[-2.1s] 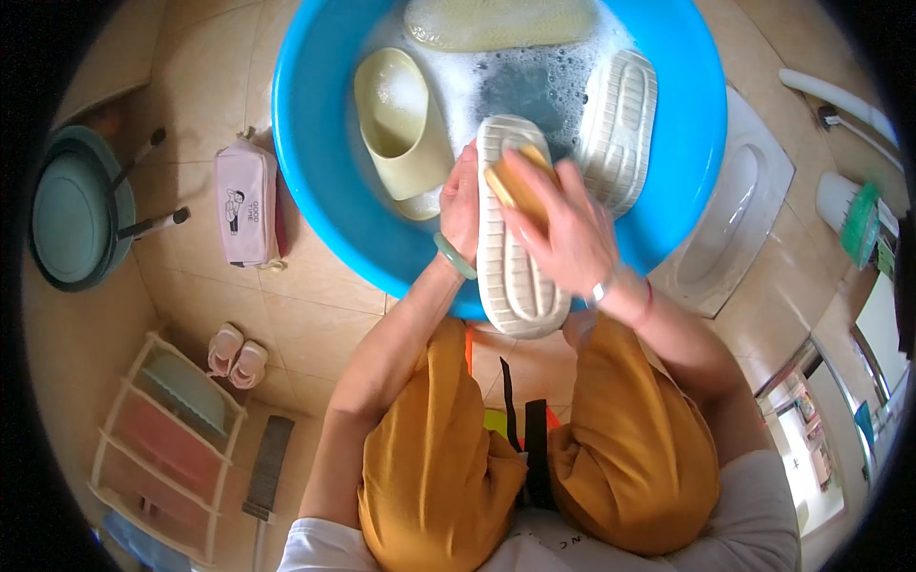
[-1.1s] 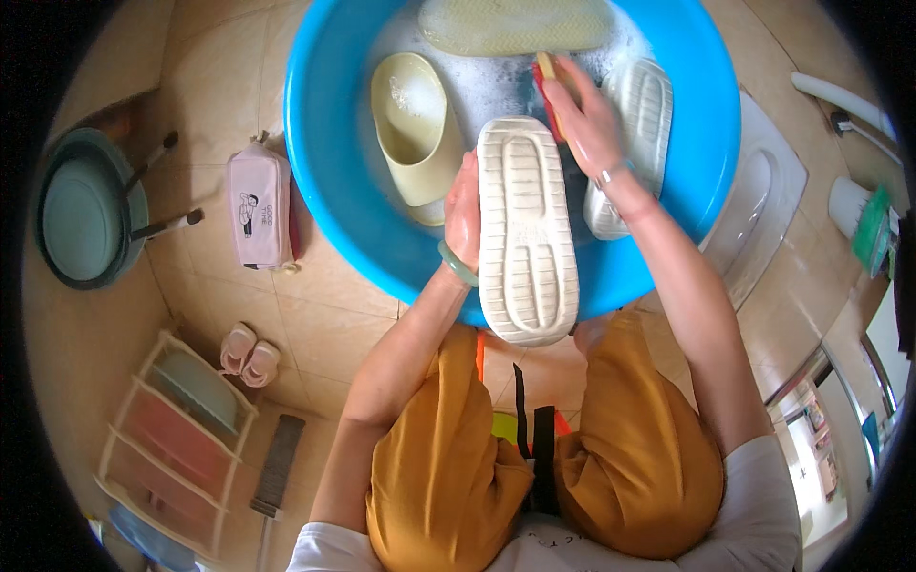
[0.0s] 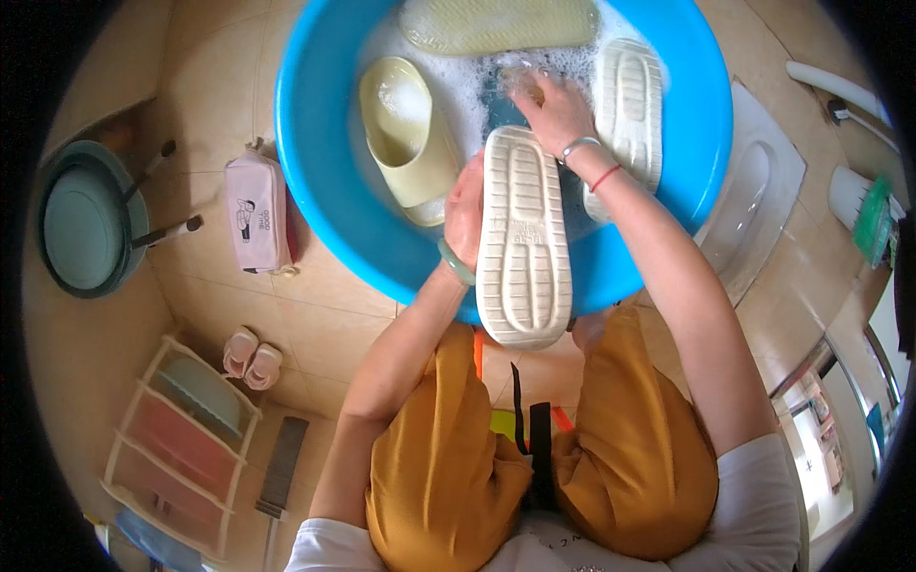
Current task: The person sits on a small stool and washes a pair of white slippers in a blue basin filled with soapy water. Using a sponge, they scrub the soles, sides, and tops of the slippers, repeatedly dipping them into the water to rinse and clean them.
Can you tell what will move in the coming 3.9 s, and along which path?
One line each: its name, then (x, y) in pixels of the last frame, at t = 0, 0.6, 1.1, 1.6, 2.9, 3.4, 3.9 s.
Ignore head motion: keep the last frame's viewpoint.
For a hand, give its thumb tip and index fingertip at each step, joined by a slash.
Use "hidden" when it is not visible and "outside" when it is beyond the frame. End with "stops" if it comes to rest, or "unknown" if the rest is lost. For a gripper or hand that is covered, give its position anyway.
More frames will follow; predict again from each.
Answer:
white clog with bear charm: (522, 236) (524, 236) (519, 234) (514, 236) (550, 139) (499, 148) (506, 119)
wooden scrub brush with red bristles: (524, 86) (504, 133) (504, 159) (516, 198) (589, 195) (562, 152) (558, 154)
left hand: (475, 161)/(505, 152) (463, 156)/(501, 145) (466, 159)/(504, 151) (469, 160)/(516, 154) (525, 168)/(493, 167) (470, 133)/(526, 132) (521, 158)/(463, 114)
right hand: (509, 91)/(522, 74) (492, 165)/(494, 117) (497, 191)/(492, 144) (512, 225)/(502, 171) (594, 220)/(594, 176) (567, 172)/(562, 131) (549, 166)/(562, 149)

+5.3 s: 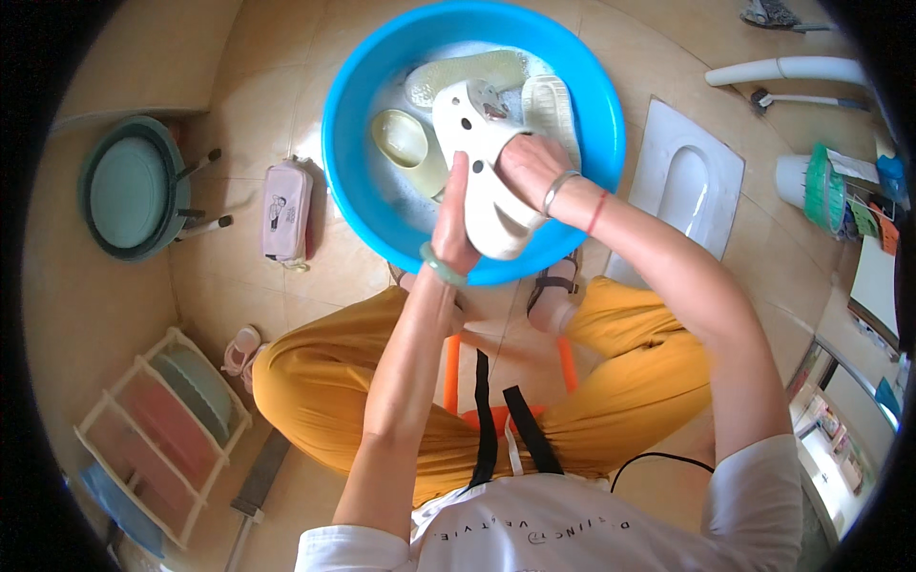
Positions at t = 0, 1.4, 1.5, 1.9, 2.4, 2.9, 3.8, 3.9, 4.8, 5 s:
white clog with bear charm: (482, 169) (452, 163) (449, 164) (452, 168) (466, 166) (469, 168) (486, 172) (476, 175) (453, 173) (468, 173)
wooden scrub brush with red bristles: hidden (474, 195) (471, 191) (477, 172) (489, 155) hidden hidden hidden (461, 178) hidden
left hand: (452, 154)/(496, 148) (403, 157)/(451, 139) (406, 157)/(453, 139) (415, 158)/(460, 146) (432, 152)/(474, 142) (432, 153)/(479, 142) (449, 156)/(493, 146) (445, 158)/(492, 151) (422, 162)/(468, 149) (436, 158)/(483, 150)
right hand: (486, 166)/(488, 152) (480, 210)/(489, 198) (482, 210)/(491, 197) (482, 192)/(488, 186) (486, 171)/(494, 171) (483, 158)/(488, 157) (494, 154)/(501, 155) (488, 152)/(493, 151) (474, 190)/(484, 182) (476, 152)/(482, 154)

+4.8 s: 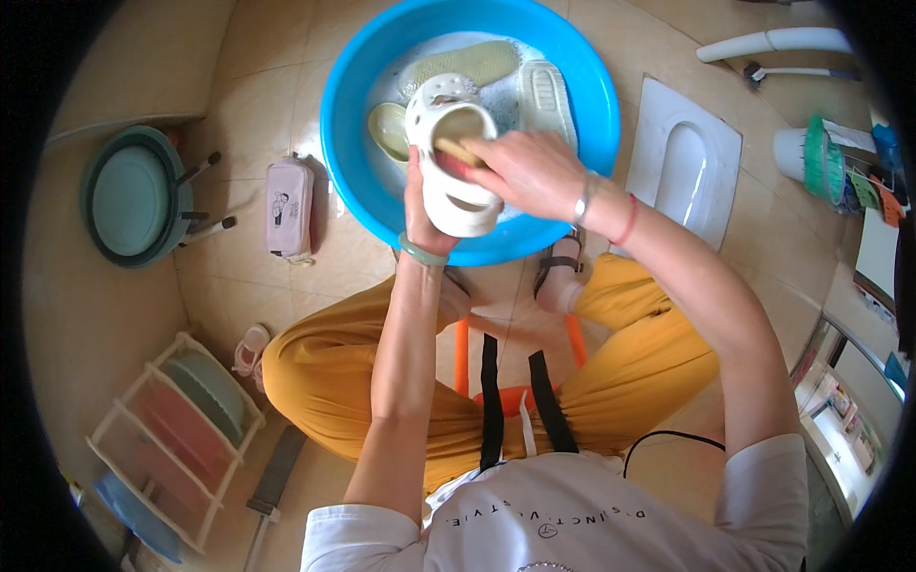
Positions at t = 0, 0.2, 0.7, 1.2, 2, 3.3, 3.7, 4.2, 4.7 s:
white clog with bear charm: (452, 154) (467, 154) (474, 157) (474, 158) (443, 167) (500, 153) (480, 133) (476, 134) (472, 58)
wooden scrub brush with red bristles: (459, 157) hidden hidden hidden (458, 178) (524, 215) (494, 172) (497, 164) (494, 163)
left hand: (421, 145)/(466, 130) (435, 140)/(481, 131) (445, 143)/(486, 136) (445, 146)/(489, 135) (409, 161)/(444, 142) (485, 159)/(481, 149) (478, 162)/(453, 128) (461, 140)/(470, 137) (482, 127)/(425, 62)
right hand: (473, 168)/(483, 160) (474, 132)/(480, 135) (479, 141)/(487, 139) (472, 140)/(481, 139) (472, 197)/(483, 194) (501, 204)/(505, 203) (492, 176)/(496, 169) (485, 171)/(483, 161) (508, 182)/(496, 147)

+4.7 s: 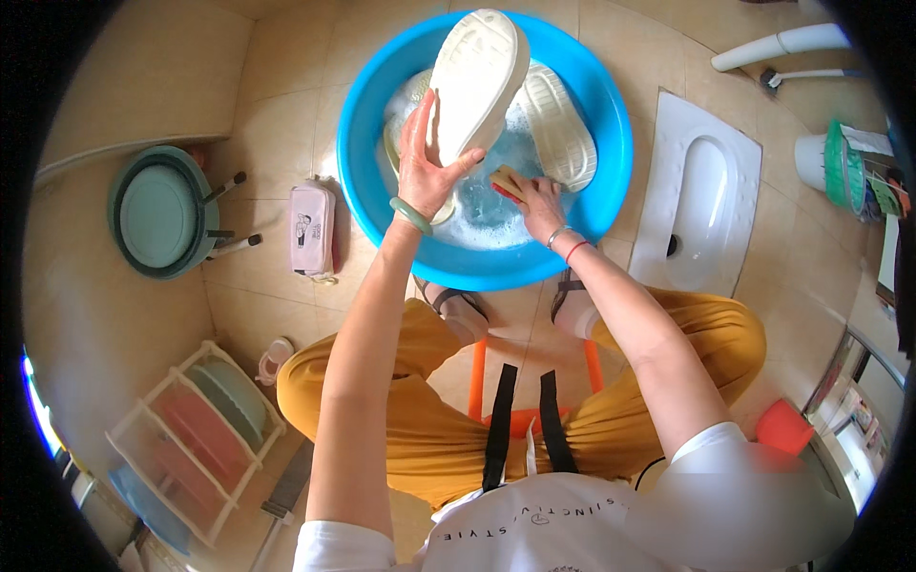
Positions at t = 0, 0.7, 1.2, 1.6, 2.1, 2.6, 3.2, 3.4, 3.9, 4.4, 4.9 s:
white clog with bear charm: (475, 86) (502, 188) (508, 187) (494, 201) (483, 172) (464, 155) (481, 75) (367, 51) (320, 124) (309, 154) (319, 135)
wooden scrub brush with red bristles: (510, 186) (499, 87) (511, 90) (480, 116) (502, 110) (514, 128) (533, 76) (417, 31) (330, 82) (300, 126) (557, 100)
white clog with bear charm: (558, 126) (558, 126) (558, 126) (558, 126) (558, 126) (558, 126) (558, 126) (558, 126) (558, 126) (558, 126) (544, 140)
left hand: (488, 155)/(429, 92) (497, 186)/(493, 165) (505, 196)/(488, 165) (486, 197)/(492, 181) (430, 182)/(472, 163) (424, 159)/(446, 138) (471, 124)/(444, 95) (378, 100)/(348, 77) (327, 148)/(320, 144) (296, 181)/(294, 181) (528, 137)/(520, 140)
right hand: (523, 204)/(510, 170) (489, 105)/(485, 82) (500, 97)/(498, 80) (475, 145)/(465, 116) (503, 127)/(503, 87) (494, 167)/(509, 98) (507, 105)/(533, 51) (392, 67)/(417, 12) (323, 103)/(329, 75) (286, 142)/(295, 146) (541, 114)/(565, 87)

